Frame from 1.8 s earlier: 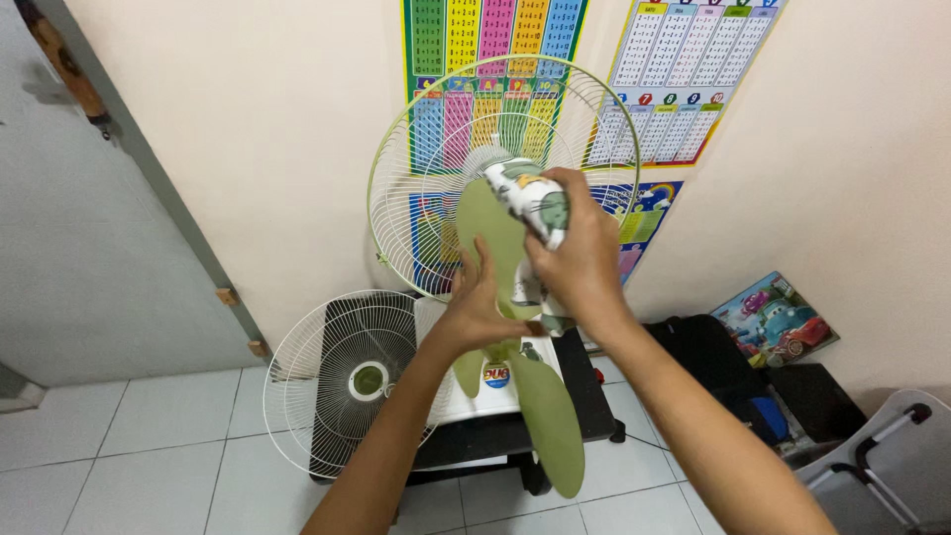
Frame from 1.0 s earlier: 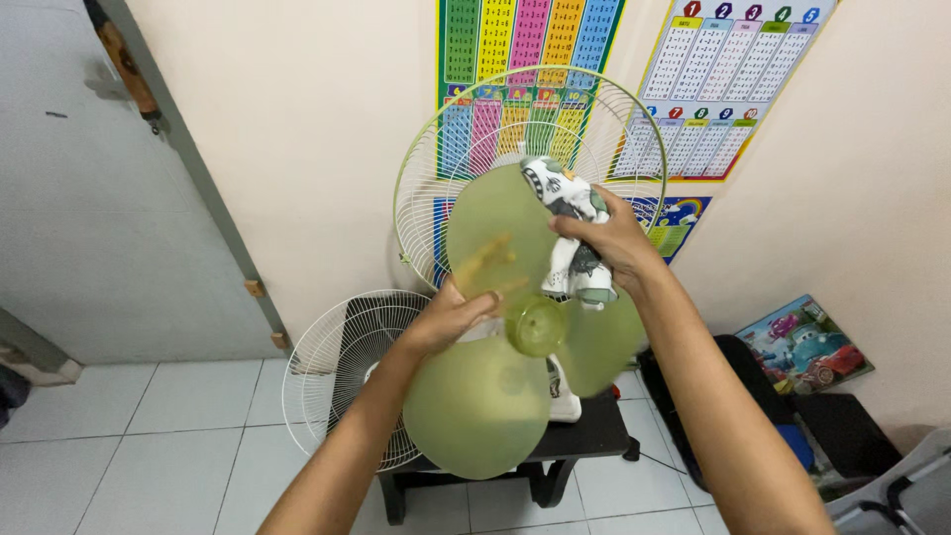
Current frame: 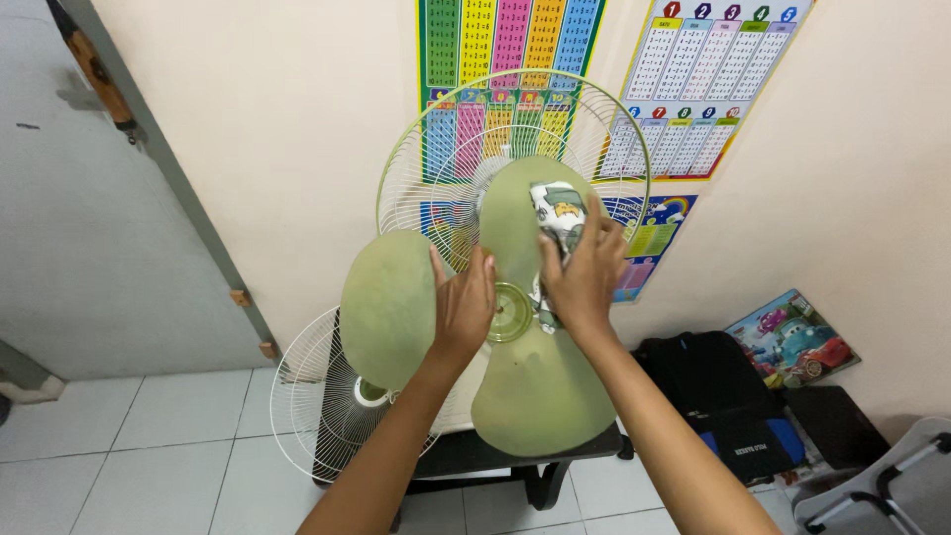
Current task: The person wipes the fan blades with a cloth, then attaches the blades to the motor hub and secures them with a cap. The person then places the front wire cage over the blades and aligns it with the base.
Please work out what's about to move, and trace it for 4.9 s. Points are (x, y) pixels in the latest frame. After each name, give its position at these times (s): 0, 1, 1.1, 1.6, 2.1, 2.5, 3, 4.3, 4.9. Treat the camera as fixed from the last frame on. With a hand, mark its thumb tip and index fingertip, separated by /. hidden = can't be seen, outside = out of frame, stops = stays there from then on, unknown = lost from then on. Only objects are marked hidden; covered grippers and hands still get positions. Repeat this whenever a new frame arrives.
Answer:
green three-blade fan propeller: (504, 312) (477, 313) (472, 315) (462, 309) (427, 299) (424, 293) (502, 286) (514, 334) (514, 348)
white and green patterned cloth: (557, 230) (522, 223) (462, 249) (529, 218) (580, 287) (601, 298) (605, 216) (538, 232) (544, 239)
left hand: (491, 261)/(485, 258) (461, 268)/(459, 266) (452, 262)/(452, 260) (437, 267)/(441, 265) (376, 282)/(386, 287) (372, 290)/(380, 289) (462, 306)/(467, 322) (491, 267)/(483, 246) (495, 277)/(484, 255)
right hand: (545, 244)/(583, 206) (525, 228)/(526, 203) (502, 257)/(494, 232) (536, 213)/(539, 180) (577, 248)/(578, 227) (602, 260)/(614, 224) (605, 189)/(612, 166) (546, 245)/(544, 211) (552, 236)/(552, 209)

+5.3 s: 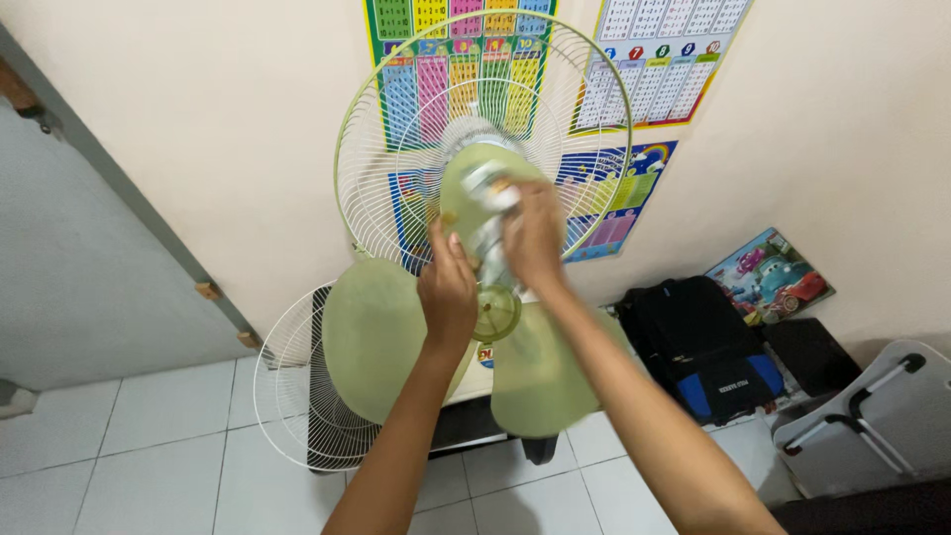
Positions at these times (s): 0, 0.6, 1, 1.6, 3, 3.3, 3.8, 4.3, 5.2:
green three-blade fan propeller: (493, 311) (464, 288) (438, 289) (486, 295) (484, 322) (474, 314) (452, 323) (480, 350) (510, 333)
white and green patterned cloth: (493, 215) (506, 156) (557, 267) (557, 212) (499, 218) (489, 233) (528, 257) (598, 341) (564, 327)
left hand: (458, 240)/(445, 217) (415, 232)/(392, 219) (364, 260)/(350, 254) (394, 270)/(335, 263) (451, 253)/(448, 243) (441, 247)/(434, 239) (422, 268)/(407, 259) (464, 308)/(458, 298) (489, 304)/(483, 291)
right hand: (512, 215)/(502, 175) (525, 181)/(510, 131) (558, 259)/(582, 197) (555, 191)/(556, 157) (511, 231)/(506, 204) (503, 242)/(492, 218) (526, 251)/(530, 230) (602, 336)/(606, 319) (572, 323)/(569, 322)

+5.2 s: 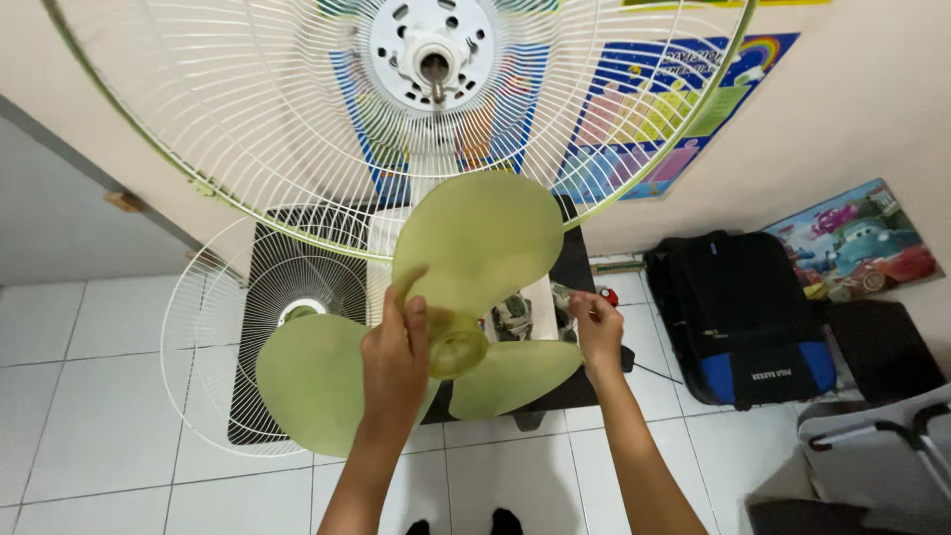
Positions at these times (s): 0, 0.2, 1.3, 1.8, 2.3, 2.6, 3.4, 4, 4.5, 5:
green three-blade fan propeller: (452, 346) (459, 327) (476, 239) (449, 296) (469, 220) (376, 244) (453, 166) (446, 92) (447, 84) (458, 81)
white and green patterned cloth: (563, 305) (576, 328) stops
left hand: (419, 297)/(419, 269) (435, 282)/(431, 255) outside/(9, 215) outside outside (308, 303)/(266, 196) (410, 185)/(379, 147) (399, 101)/(373, 80) (402, 95)/(374, 59) outside
right hand: (576, 301)/(573, 297) (535, 310)/(540, 297) (522, 243)/(551, 180) (509, 302)/(535, 222) (498, 265)/(540, 189) (453, 262)/(461, 200) (500, 169)/(523, 130) (473, 85)/(494, 51) (474, 79)/(495, 47) (477, 70)/(495, 34)

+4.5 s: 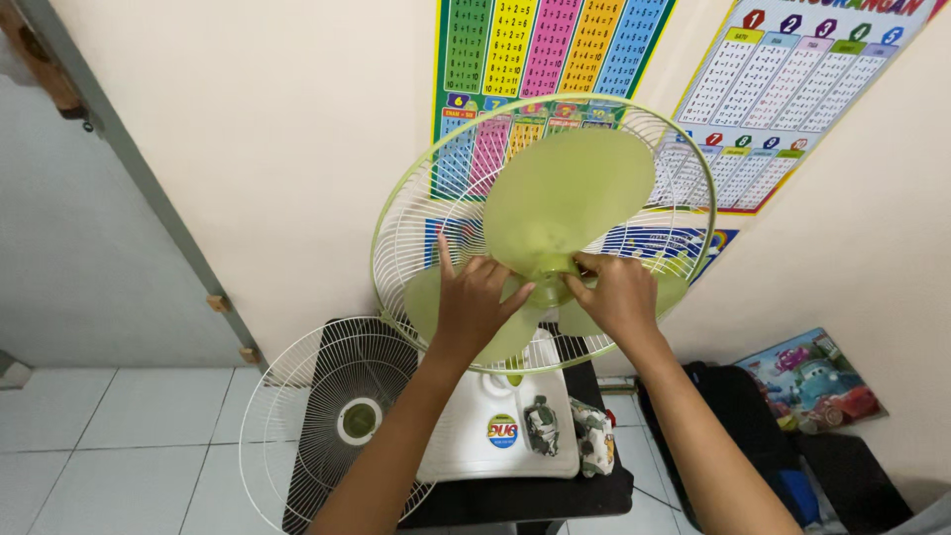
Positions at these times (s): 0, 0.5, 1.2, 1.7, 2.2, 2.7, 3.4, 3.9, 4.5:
green three-blade fan propeller: (551, 279) (558, 277) (566, 306) (577, 323) (576, 325) (580, 325) (555, 286) (549, 290) (553, 295)
left hand: (530, 286)/(514, 265) (473, 235)/(425, 205) (468, 248)/(467, 227) (542, 334)/(531, 299) (537, 323)/(527, 293) (541, 315)/(523, 290) (522, 277)/(507, 259) (519, 284)/(495, 265) (431, 317)/(450, 300)
right hand: (564, 277)/(575, 260) (565, 271)/(576, 254) (580, 305)/(586, 285) (576, 313)/(579, 297) (567, 310)/(572, 293) (575, 310)/(586, 291) (558, 269)/(563, 252) (561, 278)/(573, 262) (531, 321)/(511, 309)

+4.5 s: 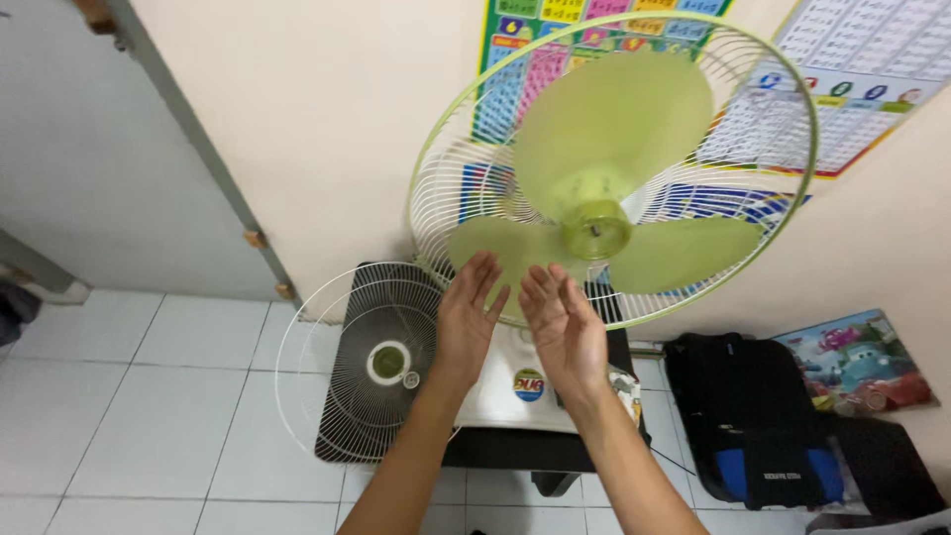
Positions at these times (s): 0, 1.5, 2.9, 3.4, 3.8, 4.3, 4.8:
small white blade cap: (412, 379) (403, 380) (466, 318) (585, 256) stops
left hand: (465, 270)/(486, 254) (397, 388)/(400, 371) (468, 329)/(469, 303) (542, 223)/(506, 189) (534, 204)/(531, 191) (525, 212)/(514, 189) (550, 204)/(551, 187)
right hand: (574, 282)/(552, 268) (413, 383)/(413, 368) (478, 320)/(504, 299) (578, 256)/(603, 245) (577, 258)/(597, 242) (576, 254)/(596, 244) (580, 274)/(578, 252)

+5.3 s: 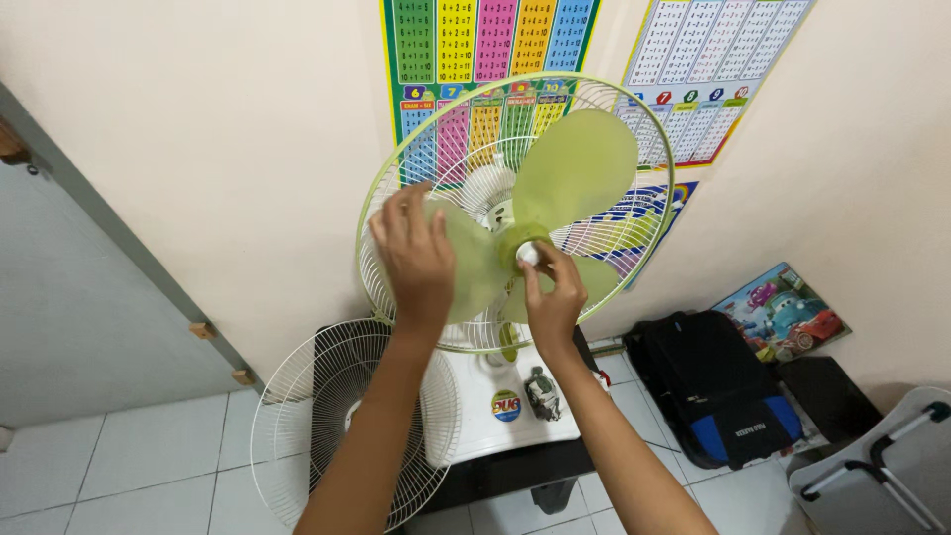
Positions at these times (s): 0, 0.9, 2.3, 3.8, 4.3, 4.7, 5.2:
left hand: (443, 216)/(430, 187) (471, 164)/(478, 155) (426, 242)/(408, 214) (416, 238)/(379, 211) (459, 188)/(454, 169) (463, 205)/(457, 186) (432, 227)/(430, 231)

